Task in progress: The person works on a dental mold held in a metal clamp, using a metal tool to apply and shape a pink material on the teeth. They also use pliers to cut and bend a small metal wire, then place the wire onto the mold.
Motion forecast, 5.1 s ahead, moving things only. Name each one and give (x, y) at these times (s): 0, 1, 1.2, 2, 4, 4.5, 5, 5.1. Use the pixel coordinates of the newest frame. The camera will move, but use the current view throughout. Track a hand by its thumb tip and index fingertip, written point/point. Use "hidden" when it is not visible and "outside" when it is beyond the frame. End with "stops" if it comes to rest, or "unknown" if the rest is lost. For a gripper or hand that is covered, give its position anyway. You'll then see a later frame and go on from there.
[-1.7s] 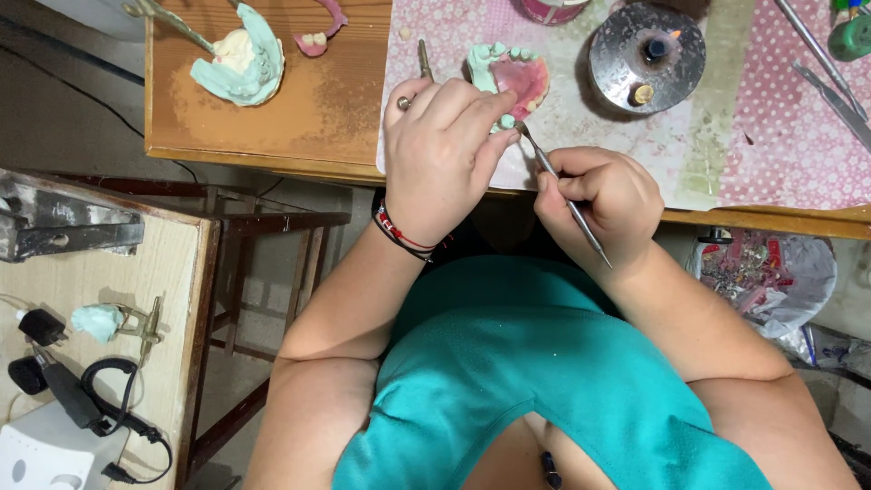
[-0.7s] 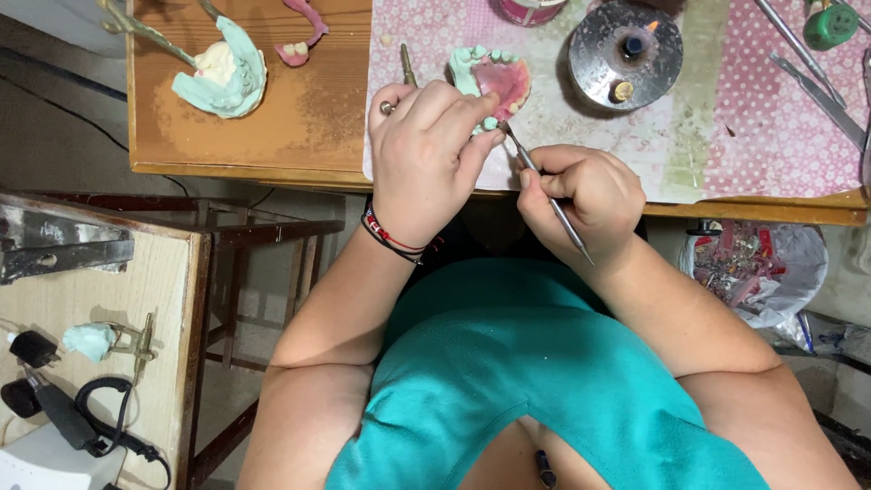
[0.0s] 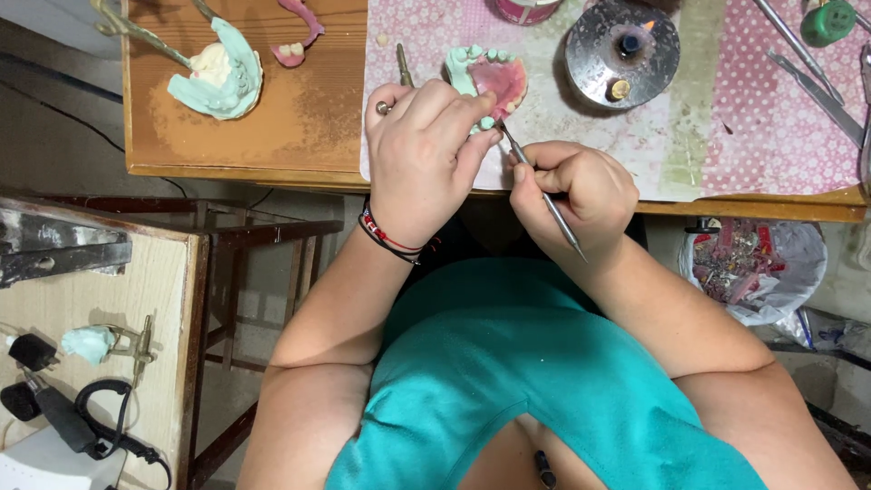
green dental mold with pink wax on brass clamp: (483, 83) (484, 87) (485, 87) (487, 88) (481, 93) (475, 98) stops
metal wax spatula: (542, 191) (551, 189) (544, 188) (522, 191) hidden hidden outside (870, 31)
left hand: (500, 124)/(493, 107) (494, 132)/(484, 112) (492, 132)/(485, 114) (493, 134)/(490, 105) (481, 136)/(453, 126) (490, 150)/(452, 136) (480, 152)/(465, 125) (474, 148)/(469, 120)
right hand: (523, 161)/(544, 189) (525, 161)/(537, 186) (524, 156)/(546, 184) (510, 173)/(529, 187) (570, 89)/(573, 68) unknown

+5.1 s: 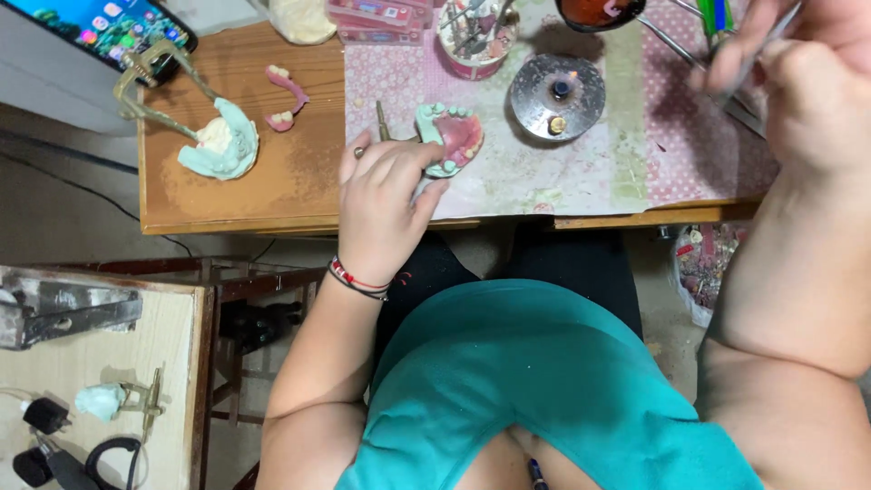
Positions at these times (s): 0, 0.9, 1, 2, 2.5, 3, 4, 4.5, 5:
green dental mold with pink wax on brass clamp: (445, 137) (443, 136) (440, 138) (423, 127) (422, 127) (422, 126) (445, 150) stops
metal wax spatula: (759, 52) (660, 117) stops
translucent plastic torch bottle: hidden outside outside (496, 191) (484, 194) (488, 193) outside outside hidden
left hand: (448, 178)/(441, 154) (452, 174)/(433, 154) (450, 174)/(430, 155) (433, 169)/(407, 168) (436, 169)/(406, 168) (435, 170)/(407, 170) (458, 183)/(435, 180) (463, 184)/(447, 170) (461, 178)/(447, 158)
right hand: (755, 57)/(730, 22) (870, 112)/outside outside (473, 227)/(514, 165) (469, 231)/(498, 170) (474, 227)/(502, 172) outside (762, 118)/(751, 111) unknown

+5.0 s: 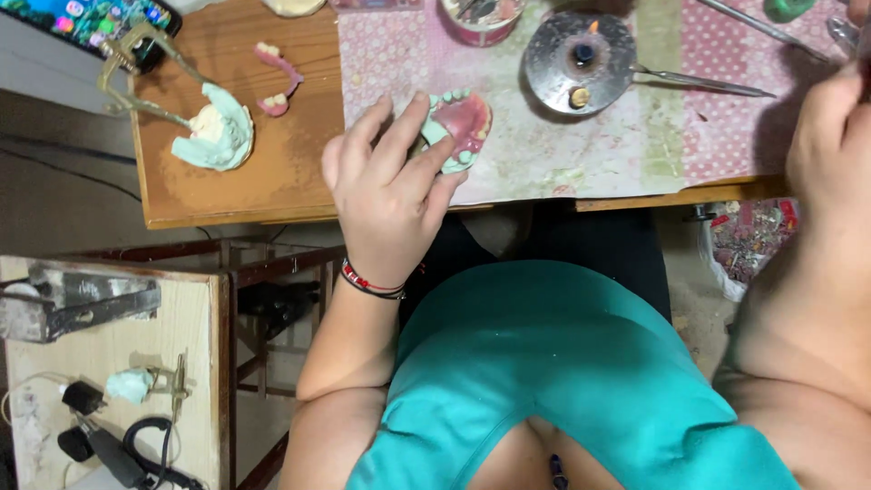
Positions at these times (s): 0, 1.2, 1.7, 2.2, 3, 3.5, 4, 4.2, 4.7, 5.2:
green dental mold with pink wax on brass clamp: (453, 129) (432, 118) (429, 119) (430, 119) (430, 120) (432, 120) (435, 121) (436, 122) (438, 126) (414, 115)
flat metal scalpel: hidden (470, 131) (471, 135) (473, 138) (472, 142) (471, 142) (469, 145) (468, 147) (627, 125) outside
left hand: (467, 164)/(452, 141) (452, 157)/(435, 138) (450, 161)/(433, 138) (448, 164)/(433, 139) (451, 165)/(434, 139) (454, 163)/(435, 140) (452, 161)/(437, 142) (455, 161)/(437, 143) (452, 169)/(437, 151) (426, 160)/(413, 134)

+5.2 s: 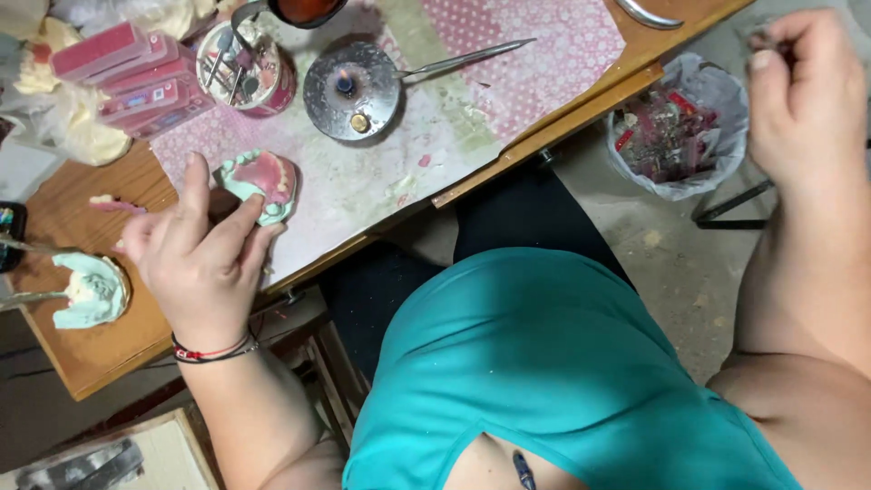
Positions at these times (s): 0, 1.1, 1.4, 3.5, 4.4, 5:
green dental mold with pink wax on brass clamp: (255, 185) (271, 170) stops
flat metal scalpel: (768, 37) (562, 93) hidden hidden hidden (377, 144)
steel pliers: (649, 15) (649, 15) hidden (542, 121) (336, 228) (318, 255)
left hand: (282, 220)/(259, 202) (281, 282)/(265, 274) (271, 276)/(265, 281) (178, 283)/(183, 274) (239, 295)/(213, 281) (242, 356)/(268, 333)
right hand: (763, 55)/(762, 38) (574, 63)/(579, 73) (819, 74)/(806, 66) (579, 153)/(524, 97) (344, 288)/(353, 288) (330, 301)/(352, 296)

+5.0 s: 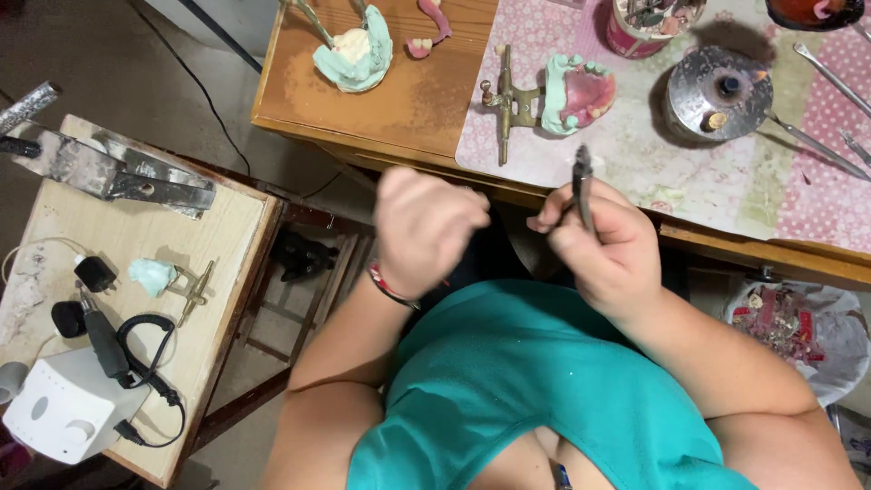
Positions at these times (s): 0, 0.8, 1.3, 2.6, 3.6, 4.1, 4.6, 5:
steel pliers: (582, 191) (645, 168) (639, 181) (566, 233) (572, 254) (570, 243) stops
small metal wire: hidden (568, 212) (568, 217) (537, 219) (552, 250) (556, 235) (556, 238) (549, 238)
left hand: (472, 216)/(485, 216) (493, 178)/(492, 187) (574, 216)/(559, 216) (537, 222)/(518, 231) (549, 251)/(548, 248) (555, 245)/(552, 239) (554, 243)/(551, 240) (555, 249)/(544, 243)
right hand: (556, 233)/(559, 244) (582, 214)/(584, 205) (583, 216)/(577, 208) (575, 253)/(540, 239) (561, 264)/(555, 289) (564, 248)/(551, 243) (556, 247)/(551, 247) (563, 248)/(550, 250)

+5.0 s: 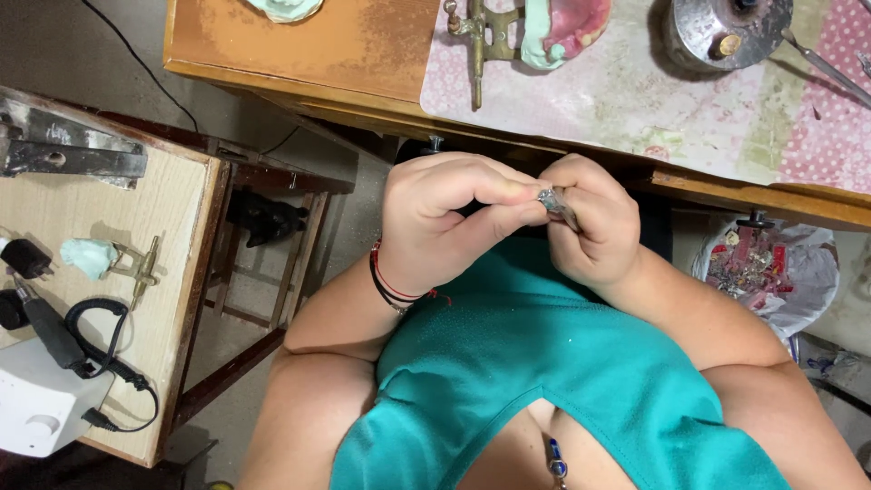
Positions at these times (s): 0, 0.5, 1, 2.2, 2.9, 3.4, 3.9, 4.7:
steel pliers: (557, 207) (559, 223) (613, 148) (546, 229) (556, 239) (568, 196) (632, 158) (566, 186)
small metal wire: (538, 196) (540, 212) (545, 204) (531, 228) (542, 237) (544, 215) (547, 191) (525, 176)
left hand: (545, 212)/(532, 204) (541, 224)/(534, 217) (531, 213)/(532, 209) (533, 235)/(531, 226) (540, 241)/(539, 232) (520, 216)/(528, 209) (538, 198)/(537, 195) (518, 176)/(507, 181)
right hand: (552, 206)/(538, 207) (557, 211)/(543, 246) (549, 208)/(548, 186) (537, 234)/(524, 242) (532, 236)/(521, 261) (536, 214)/(520, 186) (553, 183)/(554, 178) (582, 256)/(518, 207)

